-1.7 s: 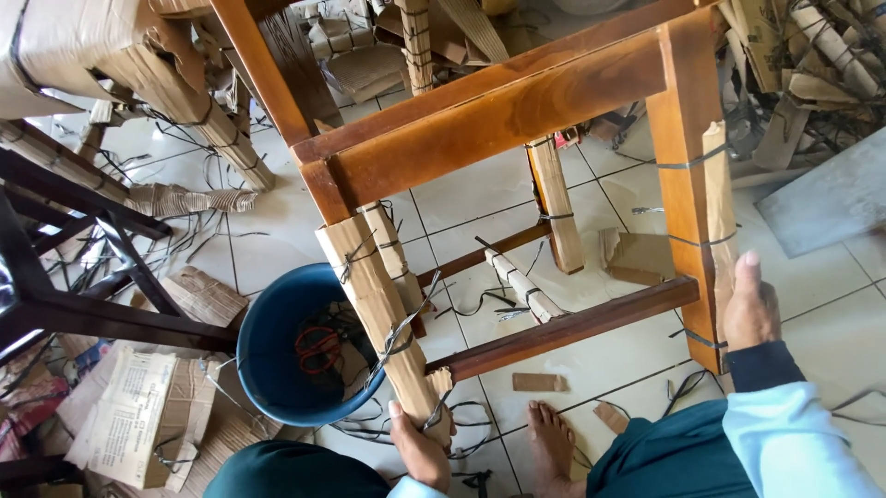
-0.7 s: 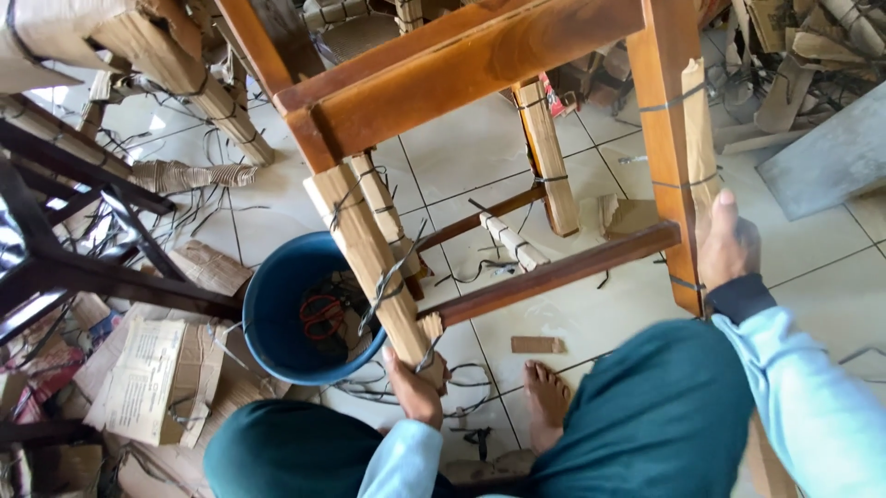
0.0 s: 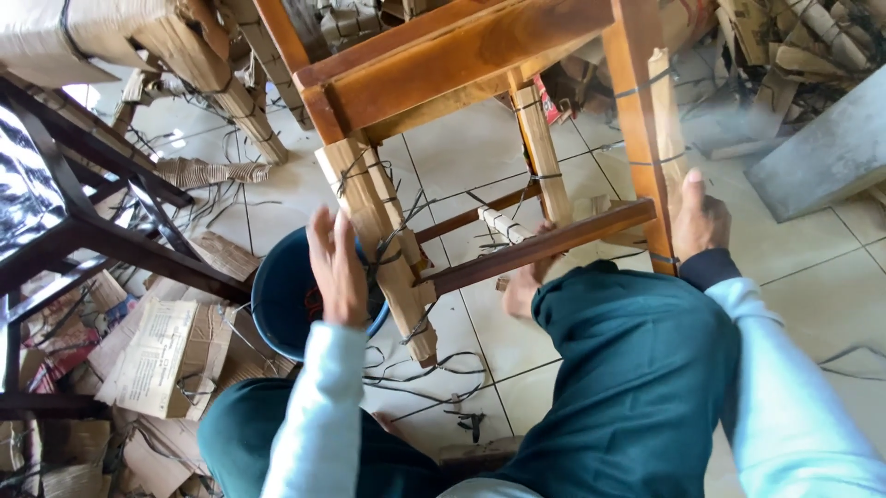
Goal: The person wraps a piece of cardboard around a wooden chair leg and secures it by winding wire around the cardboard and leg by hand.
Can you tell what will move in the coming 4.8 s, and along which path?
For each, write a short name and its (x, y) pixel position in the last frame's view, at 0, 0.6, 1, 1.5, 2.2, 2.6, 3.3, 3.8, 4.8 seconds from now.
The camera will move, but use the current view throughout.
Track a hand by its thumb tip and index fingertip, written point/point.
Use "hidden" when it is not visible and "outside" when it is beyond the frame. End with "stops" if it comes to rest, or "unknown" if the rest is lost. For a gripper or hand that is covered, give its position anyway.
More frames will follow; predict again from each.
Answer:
wooden chair with cardboard-wrapped legs: (471, 83) (475, 72) (483, 94) (484, 74) (465, 40) (454, 38) (461, 156) stops
left hand: (342, 212)/(319, 205) (357, 153)/(338, 146) (370, 178)/(349, 167) (375, 145)/(353, 136) (358, 105)/(341, 94) (368, 84)/(335, 86) (392, 323)/(397, 326) (300, 380)/(312, 381) (352, 340)/(347, 350)
right hand: (698, 172)/(674, 214) (690, 177)/(675, 207) (700, 205)/(679, 232) (675, 186)/(655, 206) (663, 149)/(641, 175) (664, 140)/(640, 165) (615, 205)/(613, 178) (468, 287)/(454, 286) (459, 307)/(455, 304)

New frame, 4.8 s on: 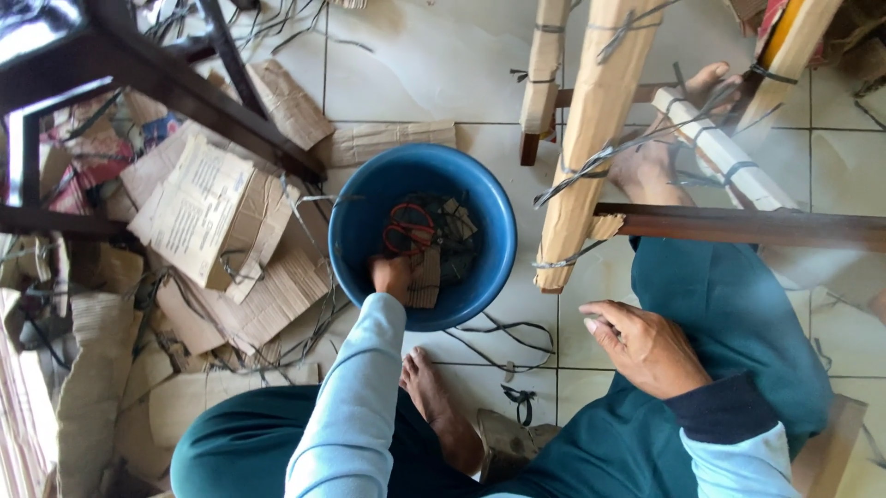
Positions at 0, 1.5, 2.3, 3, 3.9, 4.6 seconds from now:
thin gray tying wire: hidden (625, 388) (694, 395) (773, 437) (740, 409) (696, 353)
left hand: (414, 261)/(406, 269) (615, 380)/(595, 363) (628, 306)/(671, 294) (783, 463)/(761, 409) (713, 384)/(700, 397) (645, 344)/(635, 353)
right hand: (591, 322)/(581, 309) (638, 389)/(623, 387) (777, 474)/(740, 468) (792, 457)/(771, 461) (811, 446)/(780, 440) outside

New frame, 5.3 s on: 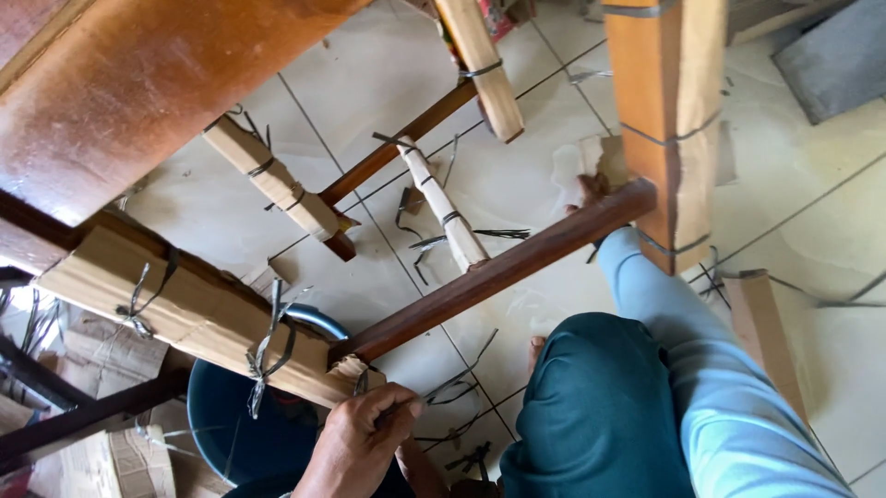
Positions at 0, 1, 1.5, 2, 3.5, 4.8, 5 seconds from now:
flat corrugated cardboard piece: (609, 163) (607, 288) (664, 304) (577, 297) (483, 271) (466, 300) (464, 297)
thin gray tying wire: (464, 371) (490, 380) (470, 362) hidden hidden hidden hidden
left hand: (414, 408)/(422, 412) (474, 393)/(466, 347) (468, 391)/(441, 320) (466, 389)/(461, 402) (401, 356)/(425, 387) (393, 378)/(418, 414) (415, 404)/(461, 434)
right hand: (596, 173)/(585, 169) (767, 343)/(747, 305) outside (817, 316)/(864, 274) (645, 210)/(616, 223) (542, 294)/(541, 222) (536, 296)/(537, 228)

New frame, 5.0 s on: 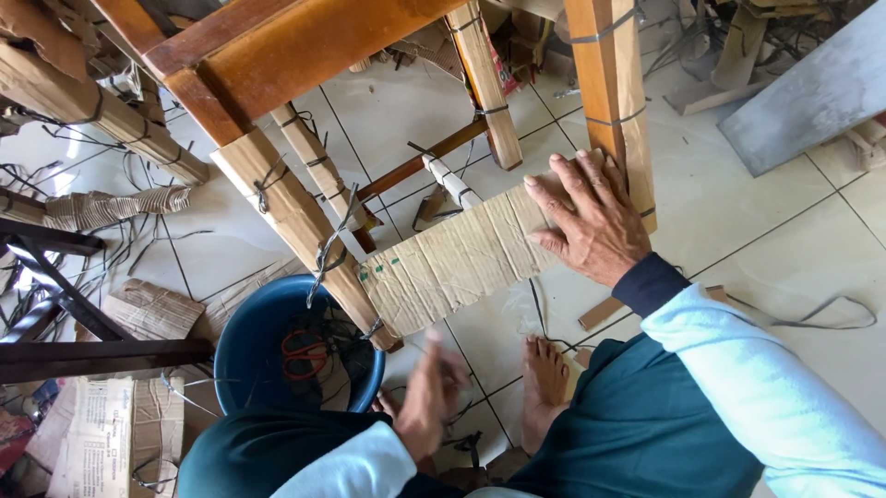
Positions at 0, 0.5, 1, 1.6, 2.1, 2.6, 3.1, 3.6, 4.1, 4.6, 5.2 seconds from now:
flat corrugated cardboard piece: (471, 252) (469, 251) (495, 232) (492, 222) (476, 230) (475, 229) (488, 222) stops
thin gray tying wire: hidden (470, 310) (493, 300) stops
left hand: (425, 333)/(460, 369) (491, 313)/(488, 309) (507, 256)/(490, 198) (481, 252)/(480, 207) (434, 279)/(437, 221) (402, 265)/(401, 222) (487, 223)/(479, 221) (482, 222)/(474, 223) (533, 215)/(519, 193) (531, 212)/(518, 196) (522, 221)/(522, 187)
right hand: (527, 237)/(529, 180) (526, 232)/(528, 181) (525, 228)/(524, 183) (525, 224)/(524, 186) (532, 187)/(535, 187) (532, 178)/(539, 189) (535, 189)/(528, 172) (607, 159)/(590, 169) (585, 170)/(556, 174) (583, 169)/(543, 167) (536, 172)/(528, 182)

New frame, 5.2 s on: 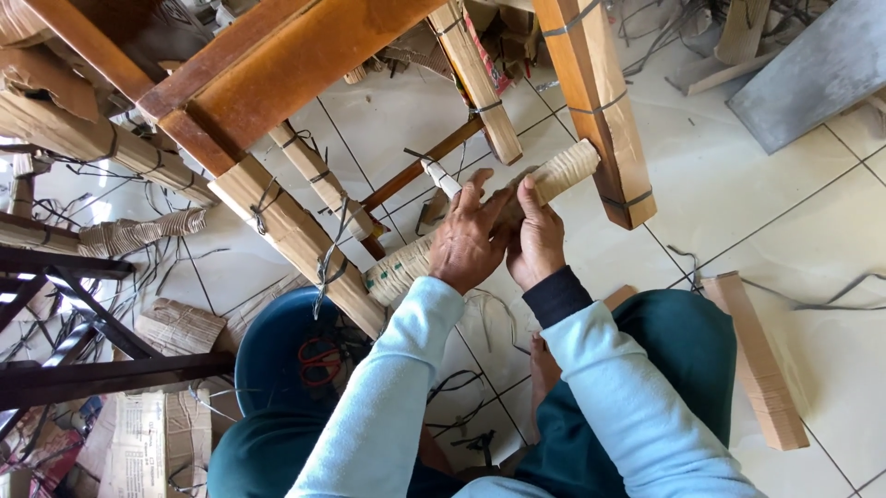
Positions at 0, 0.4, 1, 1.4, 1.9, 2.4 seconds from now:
left hand: (512, 222)/(510, 188) (472, 255)/(452, 219) (448, 252)/(451, 227) (452, 248)/(446, 225) (458, 243)/(453, 224) (471, 211)/(461, 234)
right hand: (523, 173)/(519, 182) (535, 181)/(524, 193) stops

